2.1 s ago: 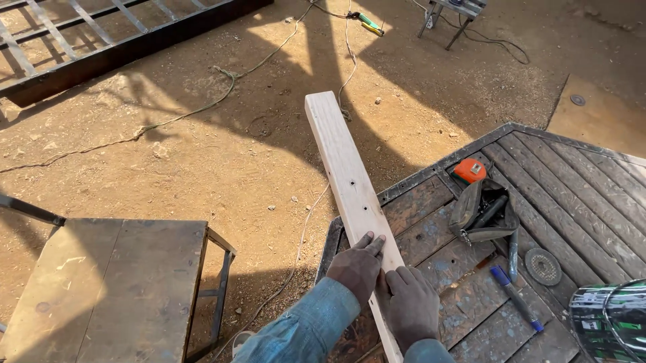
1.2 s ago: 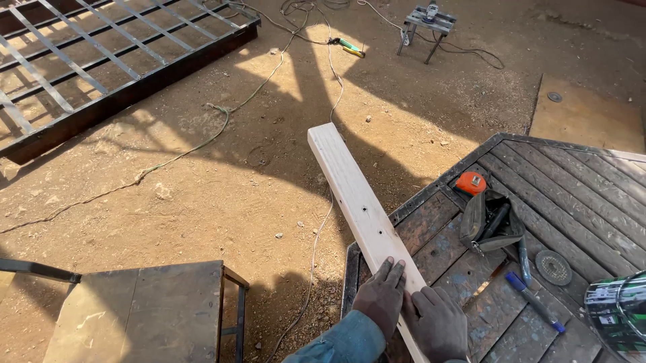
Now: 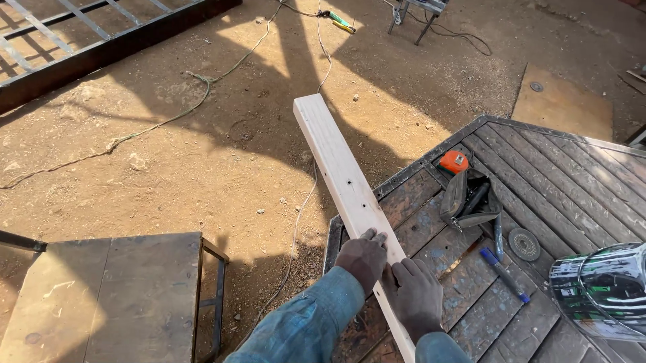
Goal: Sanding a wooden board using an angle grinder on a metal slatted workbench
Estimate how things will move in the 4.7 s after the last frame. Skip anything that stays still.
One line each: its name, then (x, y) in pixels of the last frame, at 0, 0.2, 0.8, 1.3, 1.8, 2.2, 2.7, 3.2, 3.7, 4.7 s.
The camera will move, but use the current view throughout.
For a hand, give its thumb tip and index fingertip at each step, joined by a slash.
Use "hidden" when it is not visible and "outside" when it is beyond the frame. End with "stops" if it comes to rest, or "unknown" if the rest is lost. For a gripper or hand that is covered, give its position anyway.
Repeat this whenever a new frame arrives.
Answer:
long pale wooden board: (367, 222) (365, 217) (368, 215) (385, 244) (376, 240) (384, 252) (382, 251) (378, 231) (382, 254) (384, 248)
small dark piece of sandpaper: (392, 278) (391, 279) (394, 280) outside (381, 281) outside (397, 336) (364, 265) (389, 293) (444, 356)
left hand: (380, 256)/(386, 247) (385, 257)/(383, 247) (371, 256)/(382, 230) (372, 257)/(383, 223) (380, 221)/(375, 209) (367, 230)/(370, 230) (372, 239)/(376, 230) (374, 227)/(379, 224) (371, 252)/(378, 219) (373, 261)/(373, 225)
right hand: (382, 269)/(393, 281) (383, 268)/(396, 283) (392, 265)/(398, 280) (422, 355)/outside (378, 266)/(386, 280) outside (390, 315)/(402, 335) (360, 251)/(363, 256) outside (441, 331)/(446, 353)

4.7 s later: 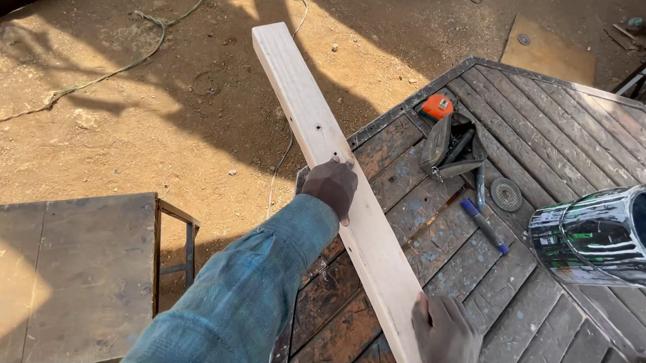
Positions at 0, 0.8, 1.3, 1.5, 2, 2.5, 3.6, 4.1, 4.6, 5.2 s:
long pale wooden board: (359, 210) (359, 217) (359, 219) (359, 217) (358, 221) (361, 224) (362, 217) (374, 243) (396, 264) (396, 259)
small dark piece of sandpaper: (422, 323) (417, 306) (412, 307) outside (377, 213) (411, 362) (374, 266) outside outside outside
left hand: (346, 225)/(348, 185) (345, 216)/(356, 178) (339, 232)/(353, 180) (341, 231)/(352, 179) (347, 228)/(347, 188) (343, 226)/(351, 166) (348, 230)/(353, 183) (376, 268)/(372, 199) outside outside/(458, 315)
right hand: (419, 297)/(424, 320) (418, 281)/(420, 307) (418, 254)/(415, 268) (474, 346)/outside (384, 184)/(388, 197) (414, 334)/(414, 338) (378, 246)/(374, 240) outside outside outside

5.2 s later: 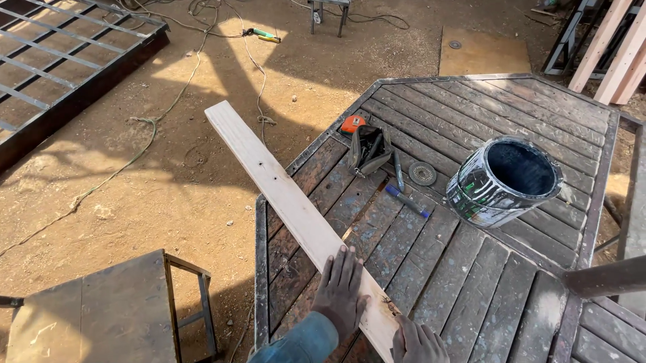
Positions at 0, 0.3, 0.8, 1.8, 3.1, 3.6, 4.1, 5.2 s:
long pale wooden board: (311, 232) (310, 228) (304, 225) (310, 232) (316, 236) (309, 224) (307, 222) (303, 218)
small dark piece of sandpaper: (398, 349) (397, 349) (397, 348) (394, 324) hidden hidden hidden (372, 297)
left hand: (369, 295)/(360, 258) (341, 239)/(330, 211) (351, 228)/(339, 241) (340, 218)/(333, 218) (341, 218)/(338, 216) (341, 216)/(338, 213) (340, 217)/(337, 217) (340, 218)/(338, 219)
right hand: (402, 326)/(398, 316) (403, 329)/(397, 319) (400, 328)/(398, 315) (405, 296)/(401, 288) (425, 302)/(421, 301) (364, 237)/(361, 232) (394, 276)/(392, 272) (377, 265)/(376, 261)

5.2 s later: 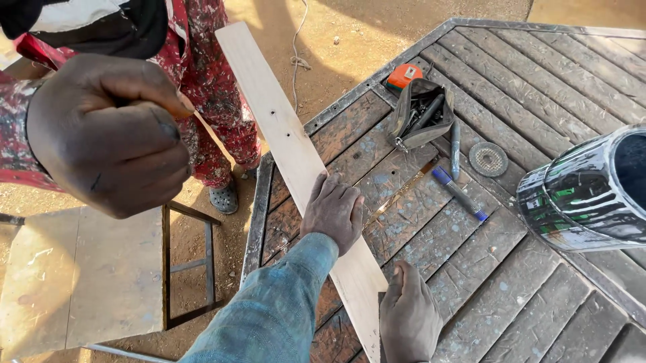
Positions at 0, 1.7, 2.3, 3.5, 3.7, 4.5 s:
small dark piece of sandpaper: (384, 313) (382, 304) (385, 305) (383, 300) (382, 302) (379, 298)
left hand: (360, 201)/(358, 202) (181, 281)/(140, 326) (391, 242)/(372, 263) (397, 245)/(381, 252) (396, 244)/(380, 251) (366, 238)/(360, 202)

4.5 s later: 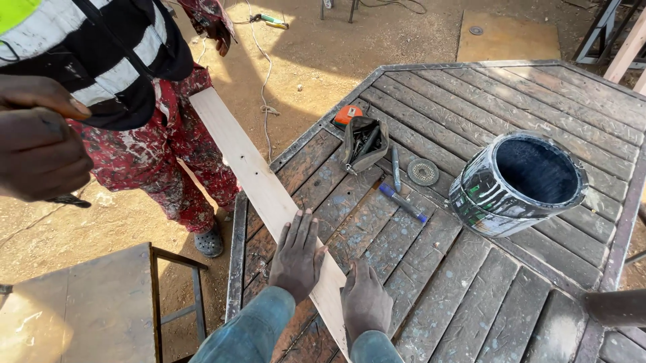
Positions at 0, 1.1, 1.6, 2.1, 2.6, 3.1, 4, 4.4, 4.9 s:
small dark piece of sandpaper: (345, 298) (344, 302) (345, 299) (347, 297) (357, 313) (360, 313) (365, 315) (354, 301) (364, 309)
right hand: (354, 271)/(355, 263) (353, 271)/(352, 264) (355, 270)/(353, 266) (354, 270)/(354, 264) (364, 288)/(367, 279) (398, 323)/(394, 310) (370, 291)/(375, 278) (365, 282)/(368, 269) (367, 289)/(373, 273)

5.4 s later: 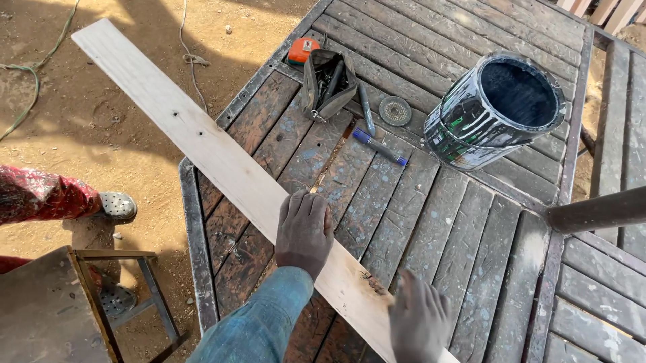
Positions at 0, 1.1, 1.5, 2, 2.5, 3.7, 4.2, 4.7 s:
long pale wooden board: (266, 200) (283, 222) (292, 230) (300, 235) (316, 250) (317, 261) (317, 267) (319, 259)
small dark piece of sandpaper: (393, 315) outside (386, 305) (384, 289) outside (428, 329) (423, 344) outside
left hand: (325, 218)/(325, 216) (329, 212)/(326, 213) (348, 231)/(342, 219) (377, 257)/(357, 226) (388, 280)/(356, 255) (379, 278)/(356, 252) (374, 277)/(349, 252) (381, 283)/(354, 256)
right hand: (398, 281)/(399, 268) (452, 338)/(455, 322) (396, 283)/(399, 263) (394, 264)/(392, 245) outside (437, 303)/(429, 289) (435, 310)/(423, 300) outside/(487, 353)

